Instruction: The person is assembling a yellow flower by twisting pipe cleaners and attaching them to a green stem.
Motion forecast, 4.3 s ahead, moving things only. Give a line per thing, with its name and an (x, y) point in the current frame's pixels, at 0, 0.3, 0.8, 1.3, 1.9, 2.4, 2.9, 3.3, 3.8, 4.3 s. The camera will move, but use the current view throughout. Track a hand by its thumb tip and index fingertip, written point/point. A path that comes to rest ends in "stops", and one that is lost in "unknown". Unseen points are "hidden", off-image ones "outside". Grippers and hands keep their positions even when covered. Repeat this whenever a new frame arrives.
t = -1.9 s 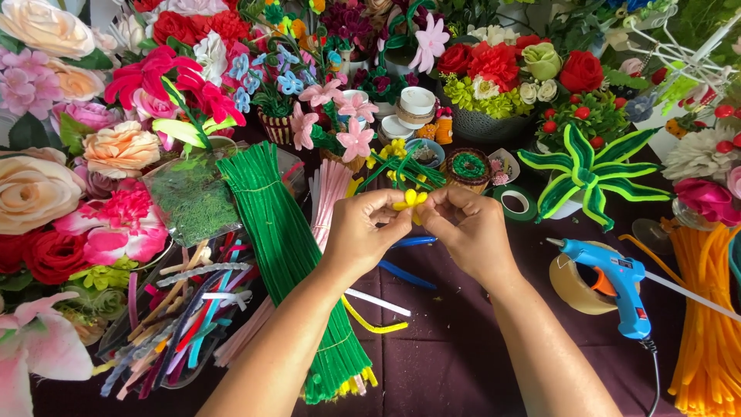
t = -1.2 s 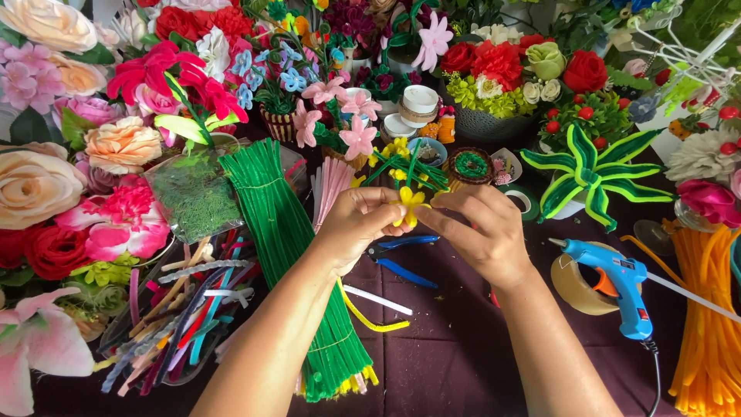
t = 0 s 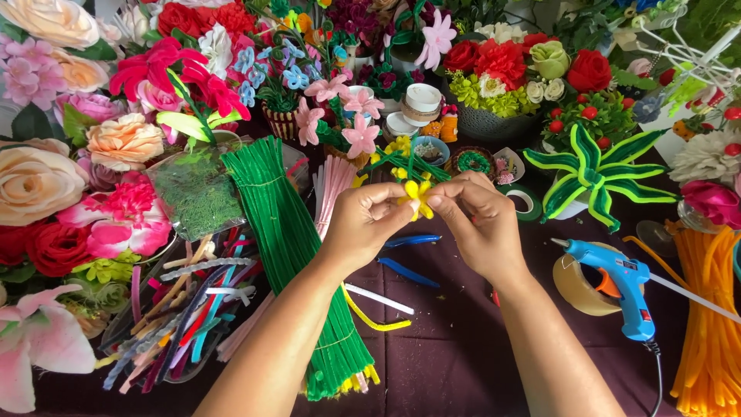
yellow pipe-cleaner flower with green stem: (417, 198) (416, 200) (415, 196) (414, 189) (413, 188) (415, 189) (404, 181) (391, 183) (410, 154) (364, 142)
left hand: (418, 206)/(423, 198) (420, 207)/(423, 197) (414, 204)/(414, 195) (412, 196)/(412, 186) (409, 189)/(409, 178) (418, 199)/(419, 190) (403, 184)/(405, 181) (380, 181)/(389, 177) (411, 194)/(416, 189) (373, 167)/(377, 153)
right hand: (429, 198)/(428, 198) (427, 194)/(425, 208) (433, 194)/(428, 206) (423, 191)/(427, 199) (421, 196)/(431, 204) (422, 202)/(430, 213) (432, 187)/(421, 197) (405, 204)/(401, 201) (407, 205)/(399, 219) (396, 216)/(386, 234)

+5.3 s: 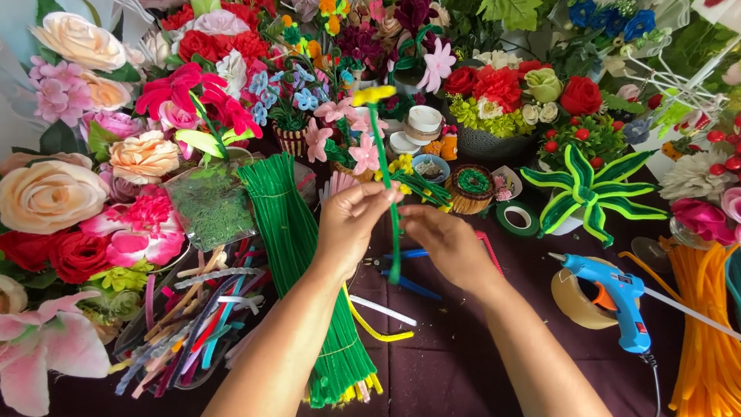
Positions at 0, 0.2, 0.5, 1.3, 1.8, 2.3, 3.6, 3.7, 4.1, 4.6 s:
yellow pipe-cleaner flower with green stem: (375, 107) (379, 106) (391, 104) (421, 113) (426, 115) (419, 118) (397, 127) (387, 120) (390, 124) (431, 203)
blue-handled wire cutters: (402, 268) (402, 268) (401, 254) (446, 216) (446, 222) (442, 221) (423, 226) (420, 226) (400, 259) (409, 263)
short green pipe-cleaner offcut: hidden hidden hidden hidden hidden hidden (405, 251) (403, 251) (389, 295) (389, 295)
left hand: (396, 192)/(398, 183) (390, 195)/(391, 181) (393, 199)/(394, 178) (400, 213)/(400, 178) (401, 214)/(401, 180) (402, 200)/(400, 182) (395, 189)/(394, 178) (387, 187)/(387, 176) (392, 190)/(393, 177) (399, 205)/(399, 186)
right hand: (400, 228)/(395, 215) (406, 304)/(410, 246) (404, 277)/(416, 239) (434, 240)/(435, 196) (434, 242)/(433, 208) (427, 236)/(430, 205) (416, 241)/(417, 212) (409, 246)/(412, 208) (387, 282)/(406, 239) (414, 205)/(413, 203)

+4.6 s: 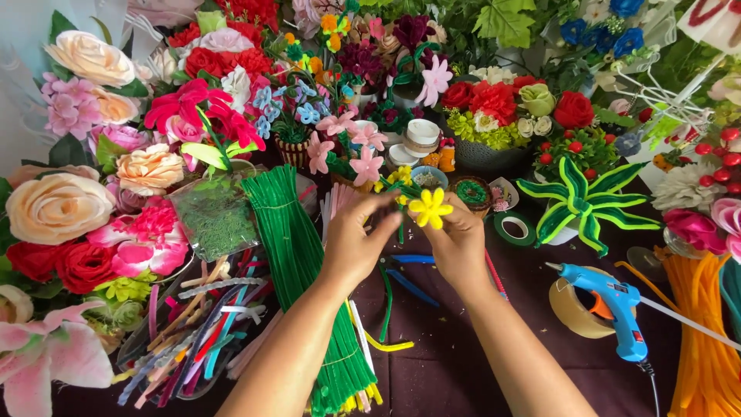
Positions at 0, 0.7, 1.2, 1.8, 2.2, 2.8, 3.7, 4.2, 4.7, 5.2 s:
yellow pipe-cleaner flower with green stem: (430, 208) (411, 221) (411, 221) (412, 220) (410, 219) (409, 217) (402, 205) (406, 209) stops
left hand: (398, 211)/(398, 192) (416, 227)/(417, 214) (414, 225)/(414, 215) (417, 225)/(417, 217) (415, 224)/(416, 217) (411, 222)/(414, 212) (405, 211)/(405, 203) (409, 216)/(406, 210) stops

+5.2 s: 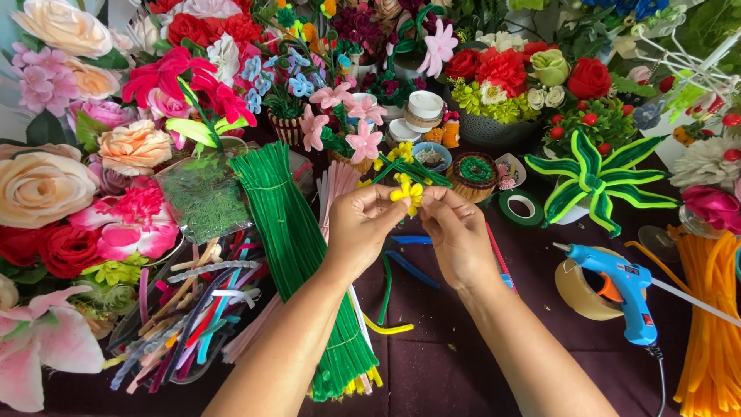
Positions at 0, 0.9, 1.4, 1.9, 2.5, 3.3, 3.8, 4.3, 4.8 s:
yellow pipe-cleaner flower with green stem: (408, 193) (409, 194) (398, 184) (405, 188) (407, 189) (407, 207) (407, 216) (419, 205) (417, 207)
left hand: (411, 201)/(409, 194) (412, 205)/(414, 196) (398, 193)/(395, 183) (407, 197)/(406, 189) (408, 199)/(404, 191) (415, 212)/(414, 177) (410, 216)/(415, 183) (416, 211)/(417, 197) (422, 214)/(416, 200)
right hand: (421, 198)/(419, 202) (424, 191)/(420, 199) (408, 198)/(405, 200) (415, 201)/(415, 201) (419, 196)/(416, 198) (420, 203)/(415, 211) (423, 206)/(416, 213) (435, 194)/(428, 206) (425, 199)/(421, 205)

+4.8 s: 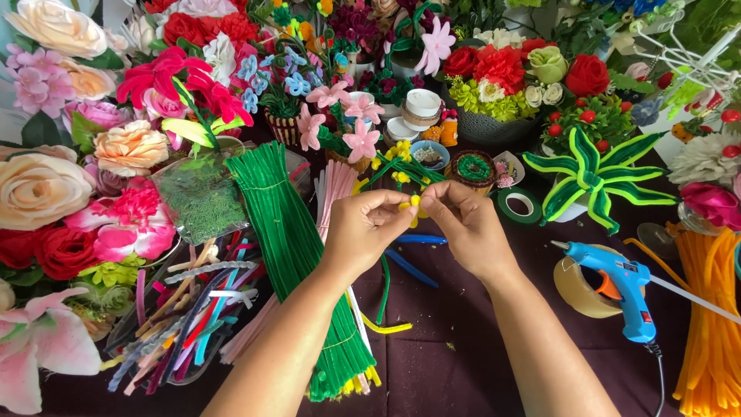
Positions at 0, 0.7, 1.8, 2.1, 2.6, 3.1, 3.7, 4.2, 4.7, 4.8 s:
yellow pipe-cleaner flower with green stem: (415, 206) (415, 209) (413, 202) (400, 188) (408, 198) (408, 195) (411, 201) (401, 190) (406, 198) (403, 196)
left hand: (419, 212)/(414, 199) (408, 212)/(413, 215) (414, 209)/(414, 197) (405, 195)/(404, 185) (415, 207)/(413, 197) (413, 205)/(409, 196) (416, 209)/(413, 195) (406, 202)/(404, 188) (411, 206)/(406, 198) (409, 202)/(404, 195)

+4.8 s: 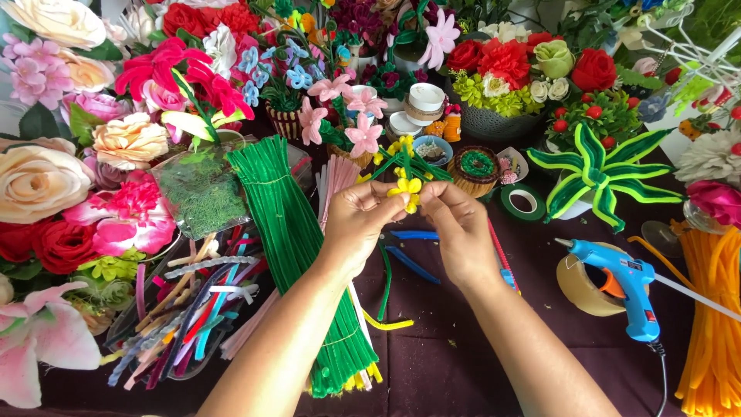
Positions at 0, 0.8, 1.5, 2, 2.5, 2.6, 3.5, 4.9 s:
yellow pipe-cleaner flower with green stem: (406, 192) (420, 219) (424, 200) (417, 202) (414, 205) (415, 207) (410, 198) (409, 184)
left hand: (412, 198)/(407, 191) (419, 217)/(414, 207) (422, 205)/(421, 191) (416, 209)/(415, 190) (417, 211)/(414, 195) (419, 212)/(415, 197) (409, 204)/(405, 193) (414, 196)/(410, 182)

